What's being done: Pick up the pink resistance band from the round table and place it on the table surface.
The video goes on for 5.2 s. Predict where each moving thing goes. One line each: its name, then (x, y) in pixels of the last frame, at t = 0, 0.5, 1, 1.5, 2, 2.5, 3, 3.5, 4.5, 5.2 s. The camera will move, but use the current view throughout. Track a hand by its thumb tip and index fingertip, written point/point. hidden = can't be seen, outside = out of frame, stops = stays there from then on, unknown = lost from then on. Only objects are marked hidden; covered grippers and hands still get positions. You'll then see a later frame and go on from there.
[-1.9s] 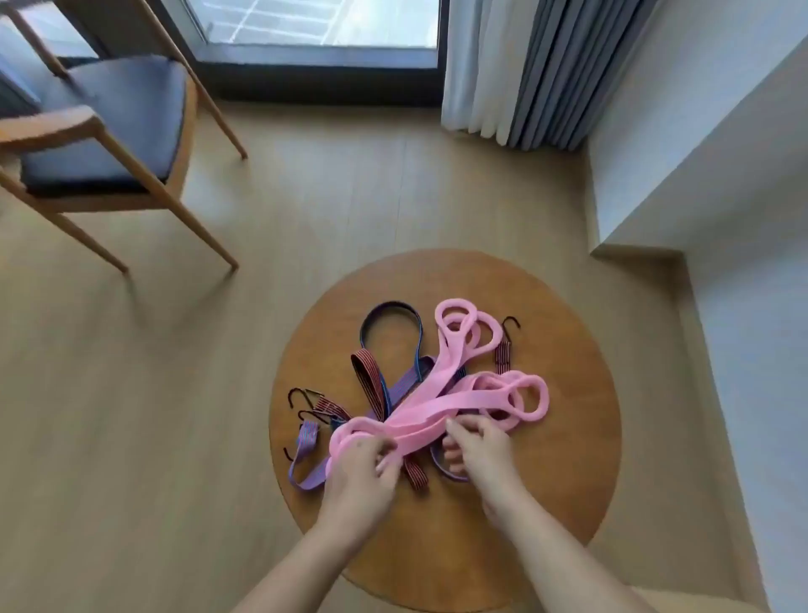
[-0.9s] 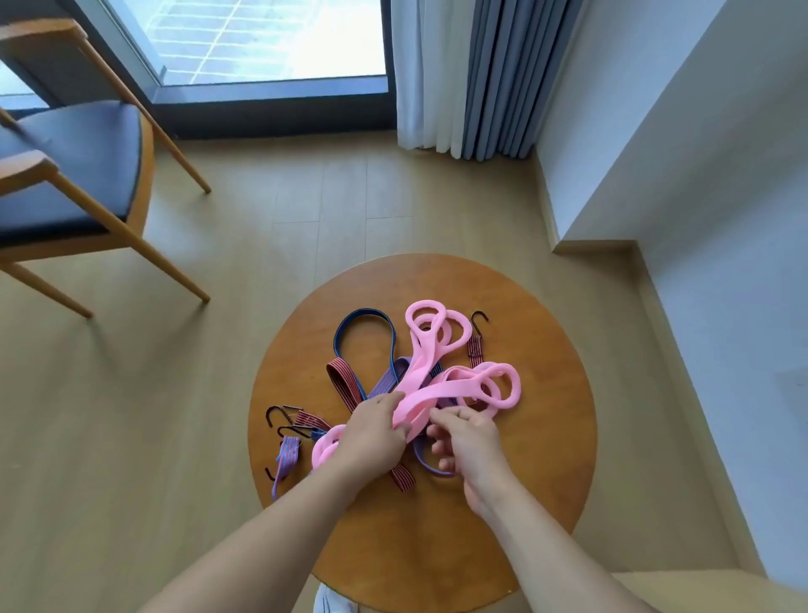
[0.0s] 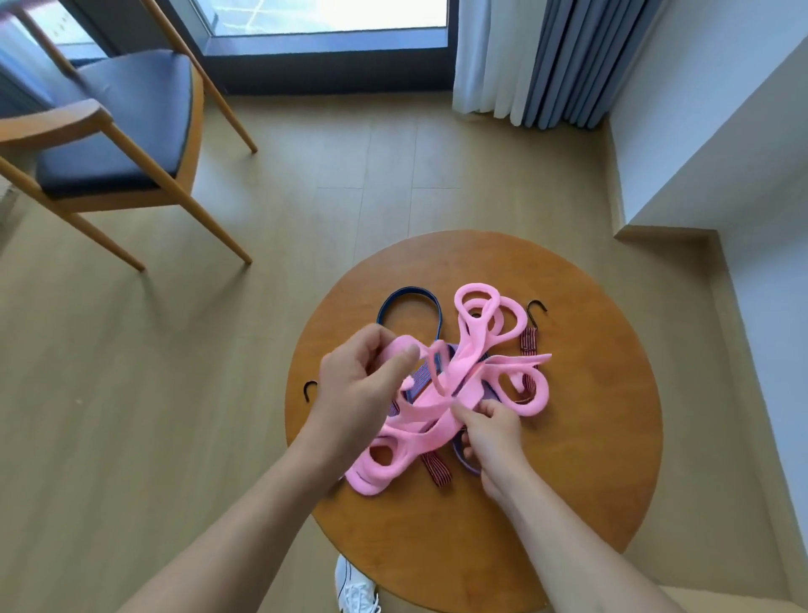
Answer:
pink figure-eight resistance band: (462, 398) (477, 364) hidden hidden hidden outside outside outside outside hidden
pink figure-eight resistance band: (407, 354) (334, 342) hidden hidden hidden hidden hidden hidden hidden hidden
left hand: (414, 346)/(399, 371) (369, 309)/(372, 321) unknown
right hand: (453, 405)/(462, 419) (471, 378)/(469, 374) unknown

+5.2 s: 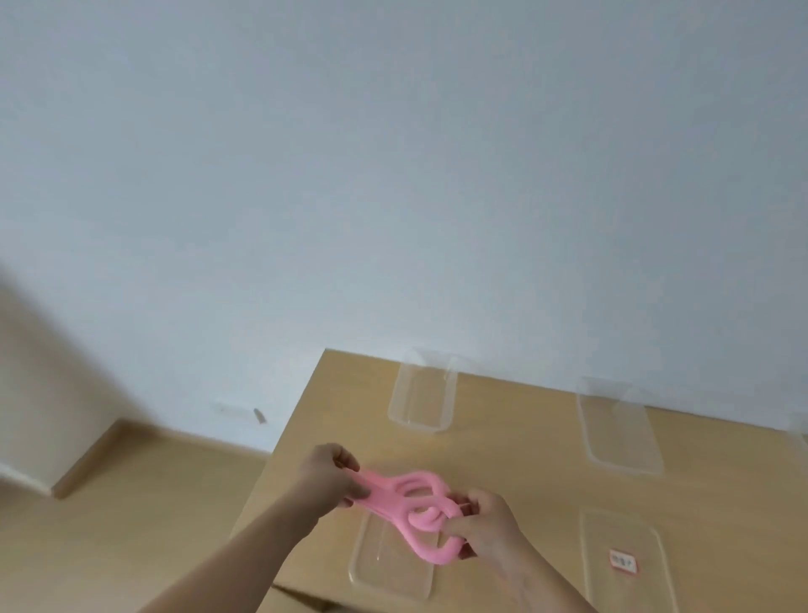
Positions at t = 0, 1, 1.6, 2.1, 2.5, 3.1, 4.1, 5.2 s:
pink figure-eight resistance band: (404, 508) (406, 459) stops
left hand: (356, 506)/(348, 483) outside outside outside outside outside outside unknown
right hand: (445, 536)/(438, 511) outside outside outside outside outside outside unknown

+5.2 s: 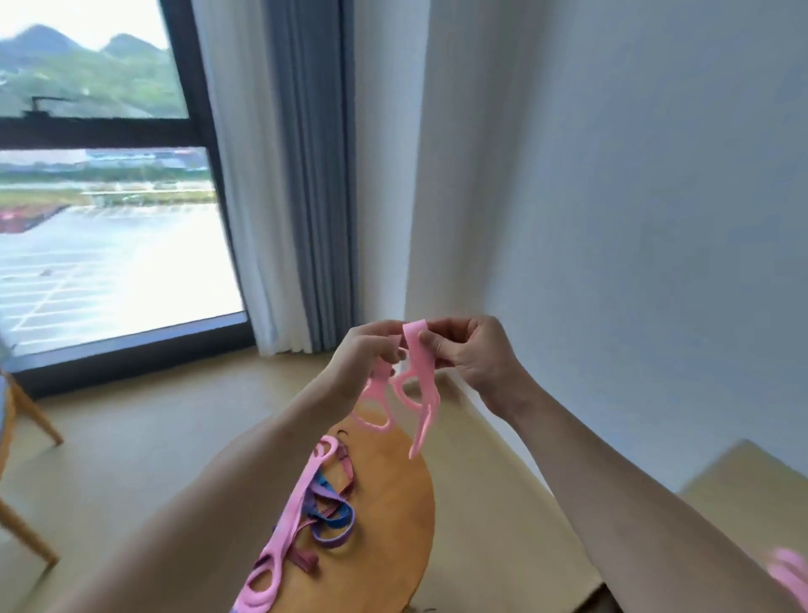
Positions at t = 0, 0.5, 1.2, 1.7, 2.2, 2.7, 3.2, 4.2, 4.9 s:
pink figure-eight resistance band: (420, 379) (654, 446) outside outside stops
pink figure-eight resistance band: (375, 398) (605, 464) (703, 547) outside outside outside outside stops
left hand: (399, 362)/(423, 346) (710, 426)/(692, 421) outside outside outside outside outside (279, 539)/(273, 535) (289, 495)/(284, 504)
right hand: (419, 335)/(416, 331) (716, 429)/(715, 407) outside outside outside outside outside (314, 537)/(312, 516) (320, 492)/(319, 489)

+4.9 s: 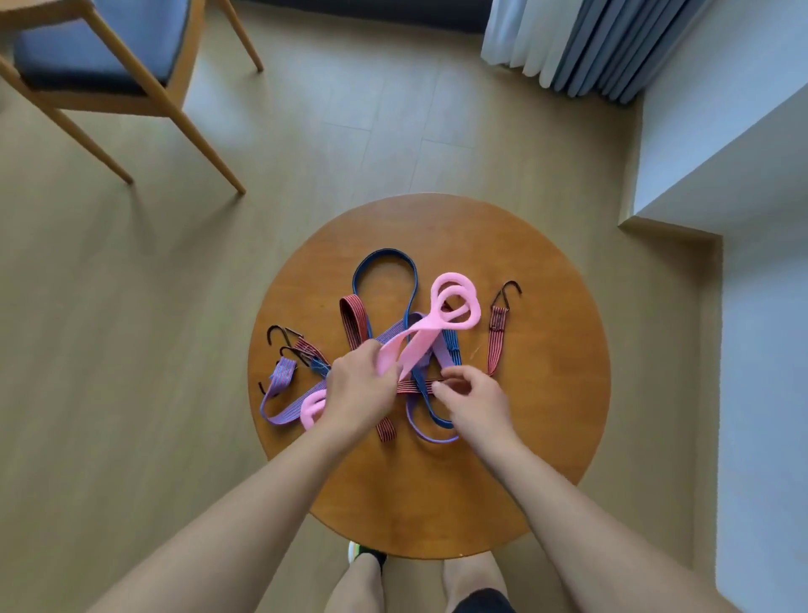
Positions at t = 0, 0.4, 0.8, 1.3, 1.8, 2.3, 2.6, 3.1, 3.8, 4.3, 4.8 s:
pink figure-eight resistance band: (410, 358) (399, 349) (413, 309) outside hidden hidden hidden hidden hidden hidden hidden
pink figure-eight resistance band: (391, 348) (340, 337) (245, 273) hidden hidden hidden hidden hidden hidden hidden hidden
left hand: (394, 362)/(383, 367) (346, 363)/(340, 371) (265, 286)/(272, 299) unknown
right hand: (434, 387)/(437, 377) (396, 353)/(397, 358) (398, 320)/(399, 292) unknown

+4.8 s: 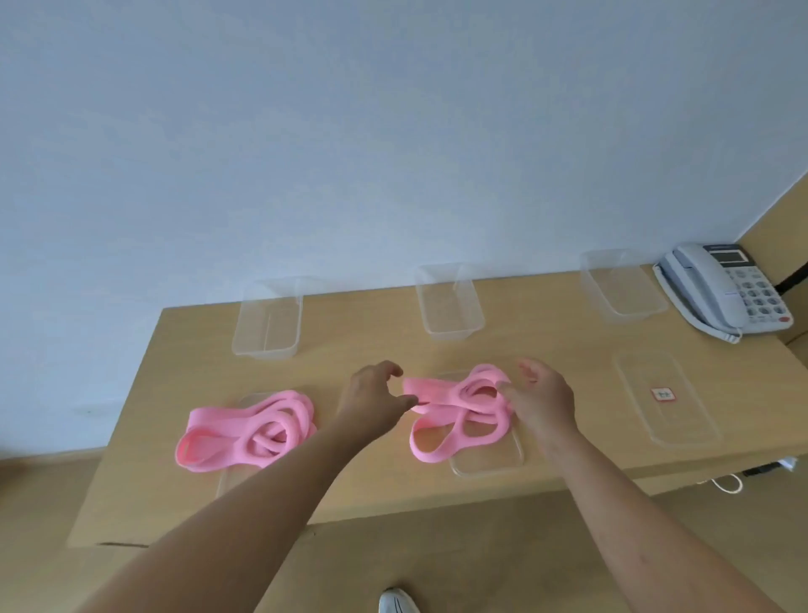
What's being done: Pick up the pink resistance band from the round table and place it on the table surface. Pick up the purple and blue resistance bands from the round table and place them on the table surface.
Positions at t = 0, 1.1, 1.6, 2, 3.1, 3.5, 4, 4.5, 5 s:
left hand: (414, 395)/(400, 370) outside outside outside unknown
right hand: (503, 385)/(511, 362) outside outside outside unknown

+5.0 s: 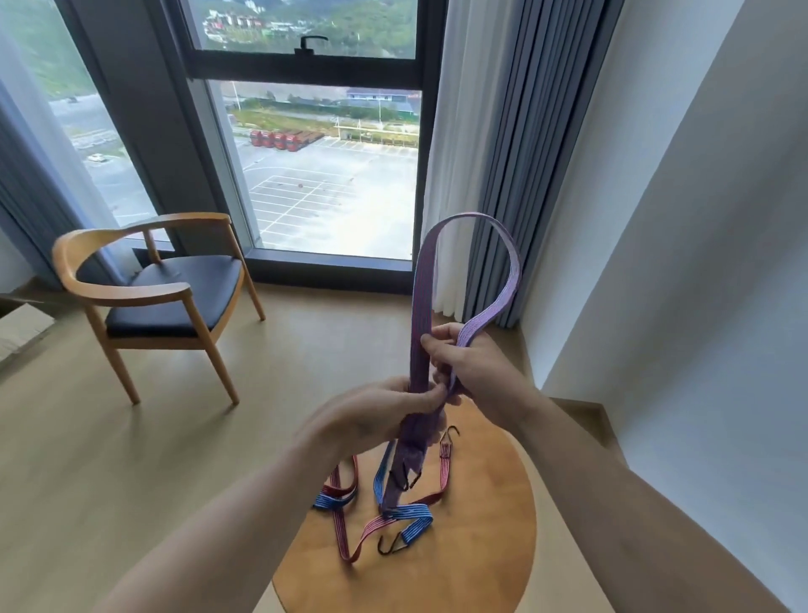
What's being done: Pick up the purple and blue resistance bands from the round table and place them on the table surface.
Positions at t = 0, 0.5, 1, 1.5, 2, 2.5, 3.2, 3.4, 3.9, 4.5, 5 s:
purple strap with hooks: (427, 335) (416, 423) (369, 412) (383, 400) (377, 389) (389, 405) (309, 523) (319, 547) (317, 504) (390, 365) (393, 299)
blue striped strap with hooks: (383, 474) (383, 474) (383, 474) (383, 474) (383, 474) (383, 474) (383, 474) (377, 374) (368, 325) (422, 318) (417, 333)
red striped strap with hooks: (346, 552) (346, 552) (346, 552) (346, 552) (346, 552) (346, 552) (346, 552) (346, 552) (346, 552) (398, 455) (398, 482)
left hand: (455, 394)/(452, 409) (418, 367)/(441, 385) (418, 392)/(402, 385) (387, 410)/(379, 396) (379, 368)/(374, 364) (423, 390)/(406, 380) (340, 484)/(330, 489) (342, 509)/(335, 515) (339, 462)/(334, 466) (421, 358)/(405, 362) (437, 295)/(407, 309)
right hand: (420, 338)/(424, 348) (415, 411)/(409, 379) (421, 418)/(425, 350) (408, 384)/(405, 388) (397, 422)/(400, 400) (384, 435)/(385, 439) (416, 493)/(414, 477) (412, 521)/(407, 502) (391, 436)/(392, 436) (419, 342)/(421, 344) (446, 371)/(445, 368)

